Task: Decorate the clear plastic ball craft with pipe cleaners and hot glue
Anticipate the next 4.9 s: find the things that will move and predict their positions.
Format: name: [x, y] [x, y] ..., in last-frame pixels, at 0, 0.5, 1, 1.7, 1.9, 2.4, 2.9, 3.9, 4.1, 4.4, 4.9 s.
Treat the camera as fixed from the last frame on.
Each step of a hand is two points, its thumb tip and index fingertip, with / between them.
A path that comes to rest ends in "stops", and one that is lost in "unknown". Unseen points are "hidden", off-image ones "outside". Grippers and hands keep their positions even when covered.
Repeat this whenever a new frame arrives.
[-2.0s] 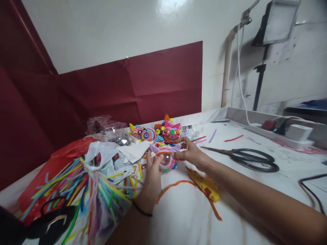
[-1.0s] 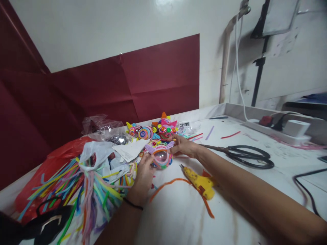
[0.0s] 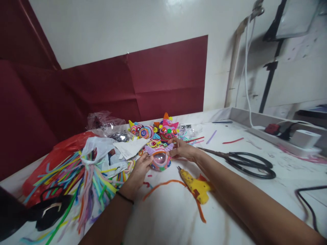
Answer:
left hand: [156, 157]/[153, 155] [155, 156]/[153, 154] [158, 157]/[155, 154] [158, 157]/[156, 155] [160, 157]/[158, 155] [160, 157]/[159, 154] [157, 154]/[159, 155] [166, 164]/[159, 152] [167, 164]/[159, 154] [168, 163]/[159, 154] [168, 161]/[156, 150]

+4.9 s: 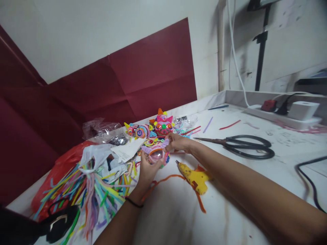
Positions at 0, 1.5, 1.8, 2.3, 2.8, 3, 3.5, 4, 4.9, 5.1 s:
yellow hot glue gun: [195, 178] [195, 178] [195, 178] [196, 178] [192, 161] [189, 158] [184, 156] [186, 157] [187, 153] [187, 152]
left hand: [164, 158]/[152, 149] [161, 155]/[146, 146] [161, 155]/[146, 146] [159, 154]/[147, 147] [157, 154]/[147, 145] [158, 155]/[147, 146] [160, 156]/[147, 146] stops
right hand: [163, 153]/[165, 140] [162, 152]/[163, 140] [172, 148]/[171, 144] [210, 182]/[198, 177] [196, 167]/[198, 161] [192, 166]/[195, 157] [187, 162]/[190, 155] [189, 162]/[188, 155] [190, 156]/[185, 154] [190, 155]/[186, 154]

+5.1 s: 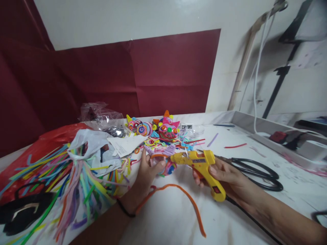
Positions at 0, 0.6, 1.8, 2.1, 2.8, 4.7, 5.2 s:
yellow hot glue gun: [200, 164] [200, 165] [202, 169] [201, 188] [203, 199] stops
left hand: [164, 160]/[151, 145] [164, 160]/[148, 144] [166, 163]/[147, 144] [165, 163]/[147, 143] [166, 164]/[144, 143] [166, 164]/[142, 144] [166, 163]/[141, 144]
right hand: [206, 168]/[197, 165] [207, 169]/[196, 163] [212, 177]/[205, 166] [210, 196]/[212, 184] [190, 188]/[172, 168] [171, 158]/[167, 156] [168, 160]/[165, 159]

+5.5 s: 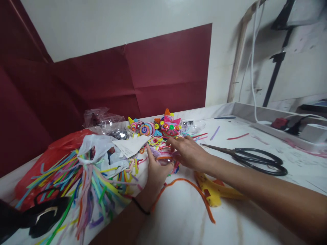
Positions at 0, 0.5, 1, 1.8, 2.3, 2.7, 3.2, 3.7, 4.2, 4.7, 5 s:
right hand: [175, 155]/[167, 149] [175, 155]/[165, 143] [170, 153]/[160, 139] [171, 152]/[165, 138] [173, 152]/[168, 139] [175, 153]/[172, 139] [175, 153]/[173, 139] [176, 154]/[173, 139] [177, 154]/[173, 140] [175, 153]/[171, 139] [174, 153]/[170, 139]

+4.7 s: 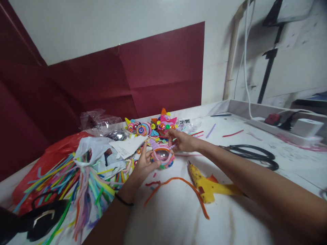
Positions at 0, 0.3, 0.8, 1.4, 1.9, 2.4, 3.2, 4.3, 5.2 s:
left hand: [162, 161]/[145, 142] [164, 163]/[145, 142] [161, 161]/[154, 147] [163, 163]/[159, 156] [162, 161]/[158, 151] [159, 156]/[159, 151] [164, 157]/[159, 156] [162, 157]/[159, 153] [162, 158]/[156, 146]
right hand: [170, 152]/[166, 139] [170, 152]/[165, 139] [168, 152]/[165, 138] [168, 153]/[165, 138] [168, 151]/[167, 136] [169, 149]/[168, 133] [172, 152]/[169, 135] [170, 150]/[169, 135] [167, 149]/[166, 129]

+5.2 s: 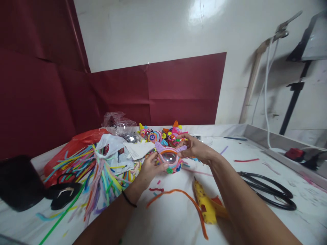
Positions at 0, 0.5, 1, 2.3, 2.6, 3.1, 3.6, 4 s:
clear plastic ball craft with lilac ears: [169, 159] [169, 159] [169, 158] [168, 157] [168, 157] [168, 156] [163, 151] [167, 153]
left hand: [170, 165]/[167, 153] [170, 166]/[165, 153] [169, 163]/[165, 150] [168, 161]/[165, 150] [168, 161]/[165, 151] [166, 160]/[165, 151] [161, 155]/[162, 146] [163, 157]/[164, 148]
right hand: [177, 158]/[178, 140] [178, 159]/[177, 139] [179, 157]/[179, 138] [176, 151]/[178, 146] [176, 150]/[178, 148] [173, 147]/[176, 141] [172, 138]/[175, 134] [169, 166]/[175, 146]

